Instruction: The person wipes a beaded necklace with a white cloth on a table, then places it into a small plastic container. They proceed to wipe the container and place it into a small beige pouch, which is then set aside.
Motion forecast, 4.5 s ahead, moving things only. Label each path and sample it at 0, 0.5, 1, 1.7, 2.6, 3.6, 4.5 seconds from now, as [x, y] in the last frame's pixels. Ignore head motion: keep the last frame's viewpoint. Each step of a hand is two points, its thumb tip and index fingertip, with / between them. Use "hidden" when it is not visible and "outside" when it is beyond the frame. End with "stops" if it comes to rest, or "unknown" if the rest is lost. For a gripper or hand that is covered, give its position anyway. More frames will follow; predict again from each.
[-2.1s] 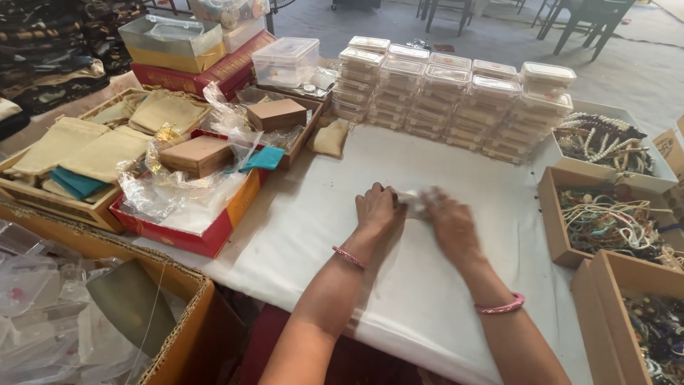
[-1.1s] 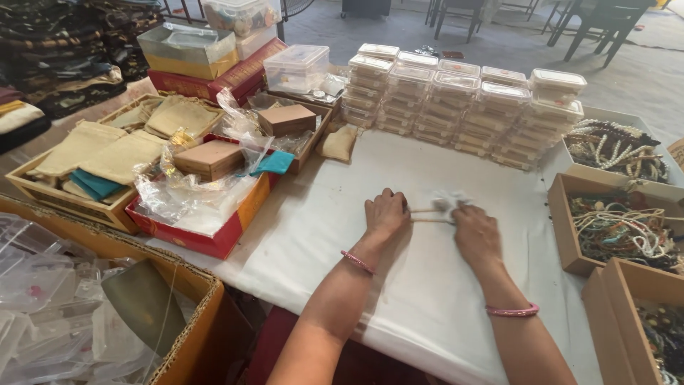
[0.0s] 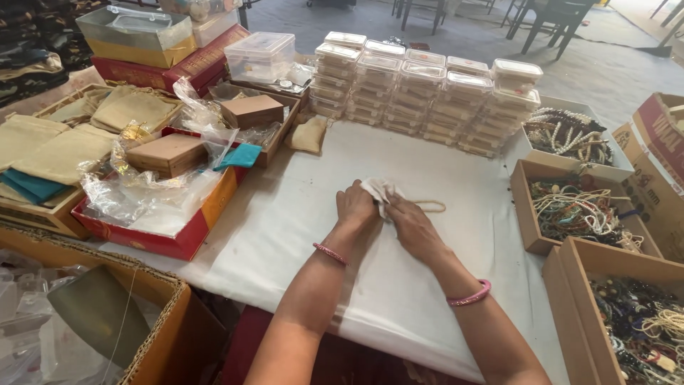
white wiping cloth: [382, 194] [468, 189] [476, 197] stops
beige beaded necklace: [423, 205] [413, 205] [419, 198] [406, 209] [411, 203] [412, 196] [406, 202]
left hand: [383, 203]/[375, 196] [385, 202]/[379, 195] [416, 199]/[412, 206] [409, 190]/[406, 206] [406, 202]/[404, 198] [410, 199]/[407, 189] [406, 205]/[412, 200]
right hand: [407, 213]/[390, 196] [446, 194]/[457, 170] [425, 193]/[431, 186] [409, 201]/[419, 199] [416, 205]/[417, 199] [410, 202]/[420, 194] [406, 209]/[402, 189]

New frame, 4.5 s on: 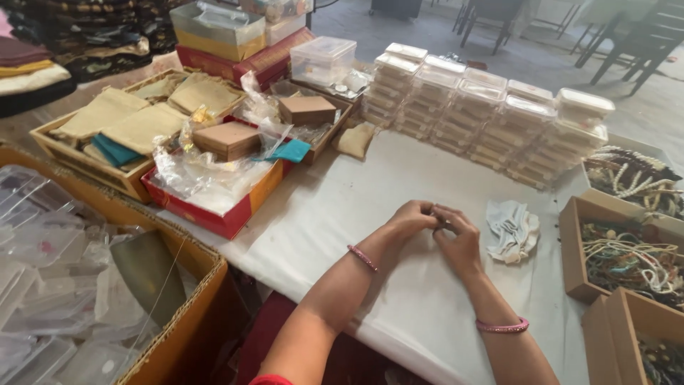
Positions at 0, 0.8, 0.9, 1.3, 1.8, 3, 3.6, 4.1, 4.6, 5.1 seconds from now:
left hand: [437, 224]/[444, 220] [444, 214]/[443, 207] [442, 213]/[438, 206] [341, 127]/[333, 120] [232, 115]/[230, 114] [259, 118]/[255, 123] [262, 142]/[264, 133] [245, 178]/[247, 179] [242, 179]/[251, 174] [254, 181]/[250, 171]

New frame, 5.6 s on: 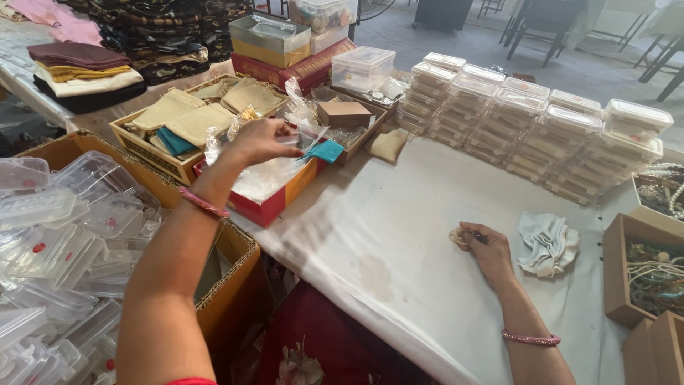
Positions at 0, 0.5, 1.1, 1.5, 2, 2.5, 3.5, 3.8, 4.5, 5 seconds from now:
beige beaded necklace: [460, 237] [467, 236] [468, 236] [461, 231] hidden hidden hidden hidden hidden [468, 224]
small clear plastic bag: [300, 141] [448, 186] [468, 221] [461, 223] [461, 227] [461, 226] [459, 228] [455, 228] [457, 221] [462, 220]
left hand: [302, 159]/[289, 139] [453, 194]/[452, 194] [465, 228]/[466, 216] [457, 224]/[467, 214] [449, 240]/[476, 205] [449, 241]/[476, 198] [460, 241]/[479, 191] [463, 241]/[476, 188] [463, 240]/[477, 188] [457, 220]/[477, 184]
right hand: [464, 235]/[460, 224] [469, 235]/[467, 226] [470, 237]/[468, 223] [469, 237]/[462, 226] [465, 245]/[455, 231] [475, 249]/[458, 224] [460, 238]/[461, 224] [456, 236]/[455, 225] [458, 236]/[464, 226] [469, 230]/[486, 207]

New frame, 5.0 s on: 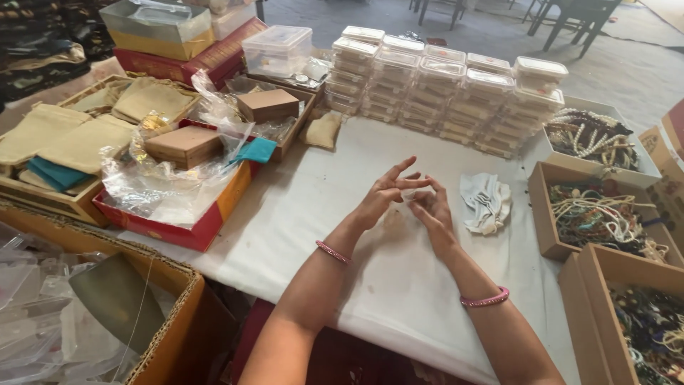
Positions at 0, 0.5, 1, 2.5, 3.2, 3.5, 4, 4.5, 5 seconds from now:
small clear plastic bag: [407, 197] [395, 187] [395, 187] [395, 187] [395, 187] [395, 187] [398, 188] [399, 194] [413, 195]
beige fabric pouch: [88, 143] [88, 143] [88, 143] [88, 126] [343, 198] [341, 194] stops
left hand: [402, 195]/[413, 157] [383, 164]/[389, 158] [388, 176]/[389, 174] [54, 120]/[42, 117] [317, 189]/[318, 187] [377, 197]/[362, 191] [384, 193]/[368, 186] [383, 192]/[373, 188] [377, 188]/[370, 186]
right hand: [414, 203]/[426, 177] [422, 203]/[438, 171] [396, 210]/[411, 182] [401, 206]/[410, 186] [399, 196]/[408, 180] [388, 205]/[396, 184] [400, 196]/[402, 196] [398, 201]/[404, 196] [416, 198]/[427, 195]

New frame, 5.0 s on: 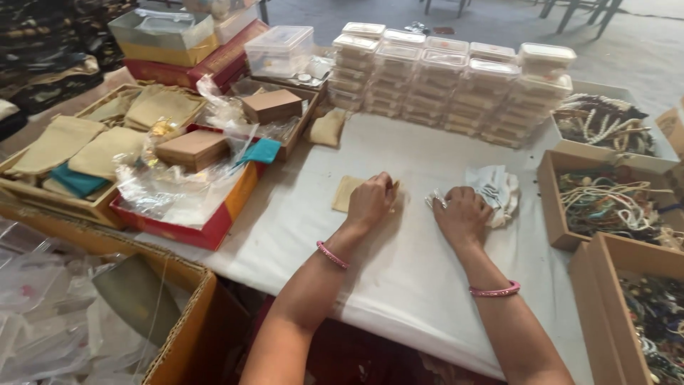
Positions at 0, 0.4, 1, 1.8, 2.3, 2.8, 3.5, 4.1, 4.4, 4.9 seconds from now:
small clear plastic bag: [435, 200] [423, 189] [417, 198] [417, 203] [415, 210] hidden hidden hidden hidden hidden
beige fabric pouch: [360, 196] [373, 190] [386, 181] [408, 186] [416, 191] [406, 188] [417, 197] stops
left hand: [396, 191]/[388, 189] [401, 197]/[402, 191] [405, 207]/[416, 186] [405, 207]/[400, 198] [410, 212]/[404, 193] [408, 212]/[404, 193] [392, 206]/[392, 201] [410, 210]/[414, 204] [405, 207]/[412, 198] [410, 215]/[411, 210]
right hand: [435, 201]/[448, 197] [421, 192]/[434, 187] [417, 198]/[426, 189] [416, 207]/[429, 191] [419, 211]/[421, 201] [411, 209]/[415, 181] [445, 227]/[444, 217] [427, 230]/[422, 200] [424, 232]/[419, 199] [428, 214]/[426, 191]

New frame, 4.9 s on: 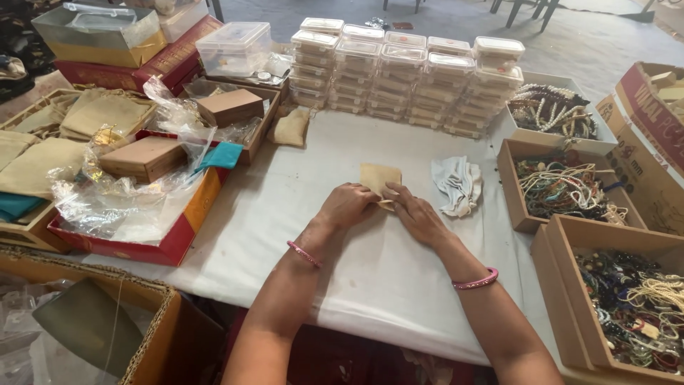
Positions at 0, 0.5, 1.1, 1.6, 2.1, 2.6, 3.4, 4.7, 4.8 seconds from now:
beige fabric pouch: [381, 184] [381, 190] [380, 199] [385, 192] [383, 206] [385, 203] [388, 195] stops
left hand: [376, 206]/[377, 200] [373, 207]/[374, 201] [375, 192]/[377, 185] [384, 206]/[376, 184] [384, 208]/[380, 198] [387, 201]/[382, 193] [380, 186]/[374, 177] [384, 190]/[382, 193] [384, 188]/[379, 186]
right hand: [393, 203]/[389, 181] [389, 212]/[384, 194] [387, 202]/[393, 181] [396, 196]/[396, 183] [390, 203]/[391, 194] [396, 192]/[390, 193] [382, 207]/[396, 181] [394, 184]/[394, 178] [399, 183]/[393, 181]

